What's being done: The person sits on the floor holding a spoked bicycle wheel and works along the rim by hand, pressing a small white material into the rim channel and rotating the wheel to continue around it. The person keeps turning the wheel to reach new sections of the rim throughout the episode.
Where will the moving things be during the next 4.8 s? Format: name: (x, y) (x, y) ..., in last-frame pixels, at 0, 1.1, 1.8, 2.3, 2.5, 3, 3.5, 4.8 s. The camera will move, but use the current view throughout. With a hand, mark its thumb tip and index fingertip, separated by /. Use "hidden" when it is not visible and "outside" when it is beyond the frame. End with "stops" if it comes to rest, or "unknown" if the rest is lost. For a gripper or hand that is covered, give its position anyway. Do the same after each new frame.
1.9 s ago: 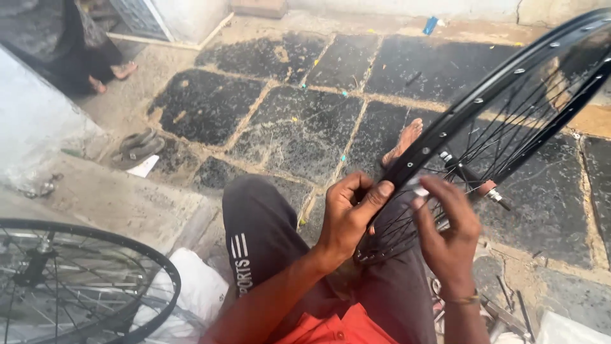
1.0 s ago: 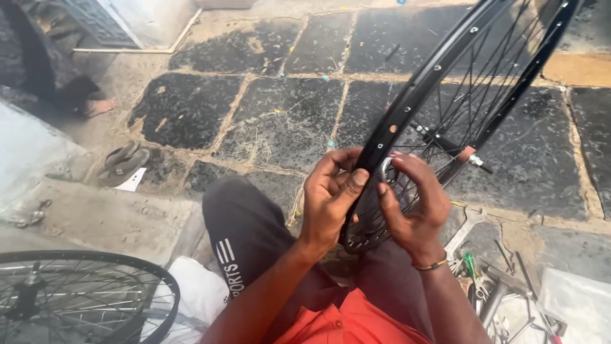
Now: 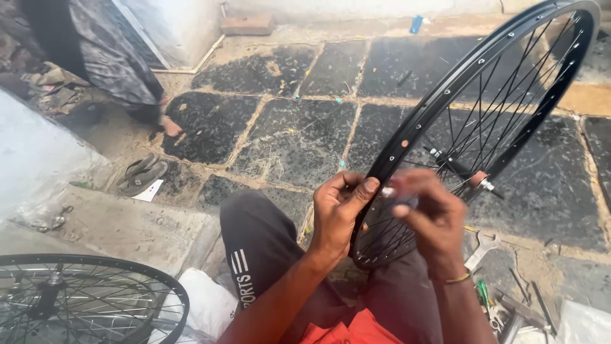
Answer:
small round metal spoke key: (398, 198) (401, 188) (384, 187) (393, 183) (393, 191) (406, 183) (404, 191) (397, 201)
left hand: (372, 180)/(374, 179) (369, 189)/(365, 212) (370, 177)/(366, 173) (366, 175)/(366, 174) (369, 178)/(377, 175) (370, 195)/(361, 208) (366, 195)/(357, 209) (373, 188)/(379, 188)
right hand: (394, 212)/(399, 194) (394, 203)/(417, 182) (381, 191)/(384, 170) (389, 194)/(392, 176) (383, 189)/(400, 169) (394, 186)/(399, 161) (402, 202)/(411, 186) (387, 199)/(402, 190)

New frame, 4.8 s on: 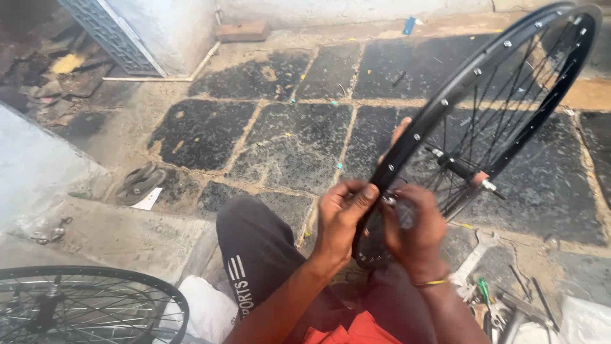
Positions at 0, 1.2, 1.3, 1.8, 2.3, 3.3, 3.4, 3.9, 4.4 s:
black spoked bicycle wheel: (466, 153) (446, 134) (440, 138) (456, 150) (467, 148) (461, 144) (457, 147) (463, 151) (456, 152)
small round metal spoke key: (397, 204) (384, 191) (382, 193) (394, 204) (406, 199) (443, 172) (420, 193) (394, 198) (397, 201)
left hand: (372, 191)/(378, 190) (361, 187)/(362, 193) (361, 185)/(362, 185) (369, 193)/(375, 188) (381, 200)/(377, 182) (383, 195)/(377, 205) (384, 197)/(378, 203) (374, 189)/(377, 190) (372, 191)/(382, 187)
right hand: (387, 202)/(402, 192) (378, 197)/(382, 168) (376, 204)/(372, 177) (382, 200)/(400, 188) (405, 203)/(416, 186) (437, 184)/(448, 179) (424, 204)/(448, 188) (395, 209)/(397, 190) (386, 211)/(398, 195)

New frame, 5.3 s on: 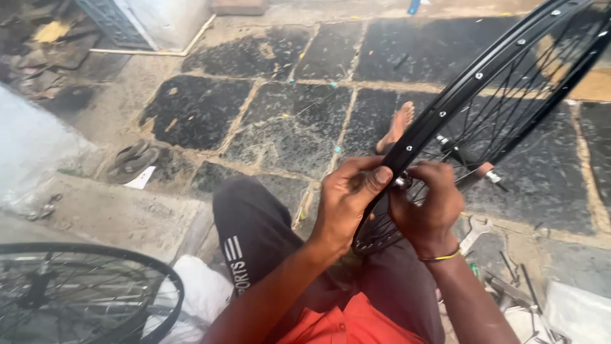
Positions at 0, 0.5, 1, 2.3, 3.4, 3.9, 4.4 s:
black spoked bicycle wheel: (468, 141) (481, 136) (474, 130) (488, 135) (382, 104) (343, 98) (303, 84)
small round metal spoke key: (405, 182) (456, 166) (400, 180) (399, 179) (316, 130) hidden hidden
blue plastic stool: hidden hidden hidden hidden outside outside (531, 130)
left hand: (383, 172)/(388, 164) (386, 181)/(378, 197) (379, 170)/(372, 170) (377, 173)/(377, 167) (296, 117)/(305, 138) (259, 109)/(264, 120) (280, 83)/(291, 94)
right hand: (394, 183)/(418, 171) (430, 176)/(439, 171) (390, 182)/(391, 162) (394, 189)/(392, 169) outside unknown

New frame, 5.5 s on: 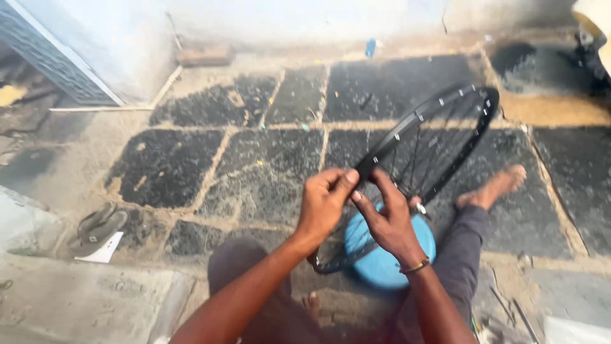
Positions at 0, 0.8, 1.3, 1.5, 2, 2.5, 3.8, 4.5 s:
black spoked bicycle wheel: (406, 177) (392, 149) (393, 148) (380, 148) (379, 151) (378, 141) (382, 145) (397, 153)
small round metal spoke key: hidden (374, 175) (389, 175) (394, 176) (374, 176) (372, 183) hidden hidden
left hand: (353, 174)/(354, 186) (361, 162)/(364, 164) (368, 161)/(353, 175) (369, 156)/(354, 168) (358, 163)/(347, 176) (356, 157)/(354, 164) (361, 168)/(368, 155) (363, 164)/(353, 170)
right hand: (357, 195)/(367, 171) (371, 180)/(382, 161) (397, 156)/(395, 156) (392, 176)/(400, 173) (371, 176)/(371, 170) (363, 179)/(373, 158) (390, 171)/(397, 167) (376, 178)/(370, 166)

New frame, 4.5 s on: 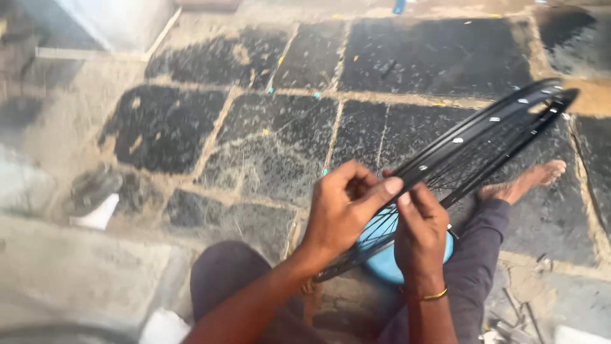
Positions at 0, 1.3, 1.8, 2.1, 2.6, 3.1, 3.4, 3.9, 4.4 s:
black spoked bicycle wheel: (444, 177) (451, 192) (453, 180) (458, 187) (449, 184) (456, 179) (456, 185) (454, 185) (443, 184)
small round metal spoke key: hidden (404, 223) (416, 201) (413, 210) (413, 210) (465, 192) (416, 208) hidden hidden
left hand: (396, 187)/(381, 188) (401, 190)/(406, 188) (411, 187)/(412, 162) (408, 191)/(398, 198) (411, 183)/(411, 188) (408, 194)/(409, 181) (416, 192)/(413, 171) (414, 195)/(396, 189) (409, 192)/(399, 191)
right hand: (406, 198)/(399, 181) (394, 216)/(412, 206) (416, 211)/(428, 191) (396, 208)/(412, 196) (401, 208)/(424, 200) (451, 201)/(462, 197) (409, 211)/(423, 192) (400, 208)/(412, 174) (413, 217)/(419, 206)

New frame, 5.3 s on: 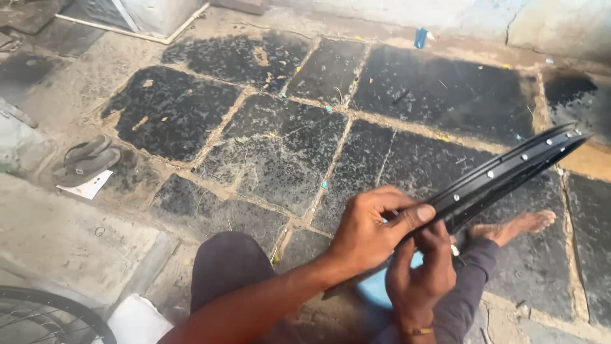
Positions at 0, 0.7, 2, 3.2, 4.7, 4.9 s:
black spoked bicycle wheel: (458, 201) (462, 201) (457, 201) (471, 223) (465, 211) (459, 214)
small round metal spoke key: hidden (429, 238) (428, 227) (440, 256) hidden hidden
left hand: (426, 215)/(418, 214) (421, 223)/(426, 203) (426, 214)/(419, 217) (431, 237)/(411, 244) (441, 221)/(424, 214) (437, 244)/(428, 237)
right hand: (416, 232)/(432, 231) (430, 243)/(447, 236) (417, 234)/(435, 227) (433, 259)/(455, 254) (418, 232)/(439, 230) (436, 243)/(459, 232)

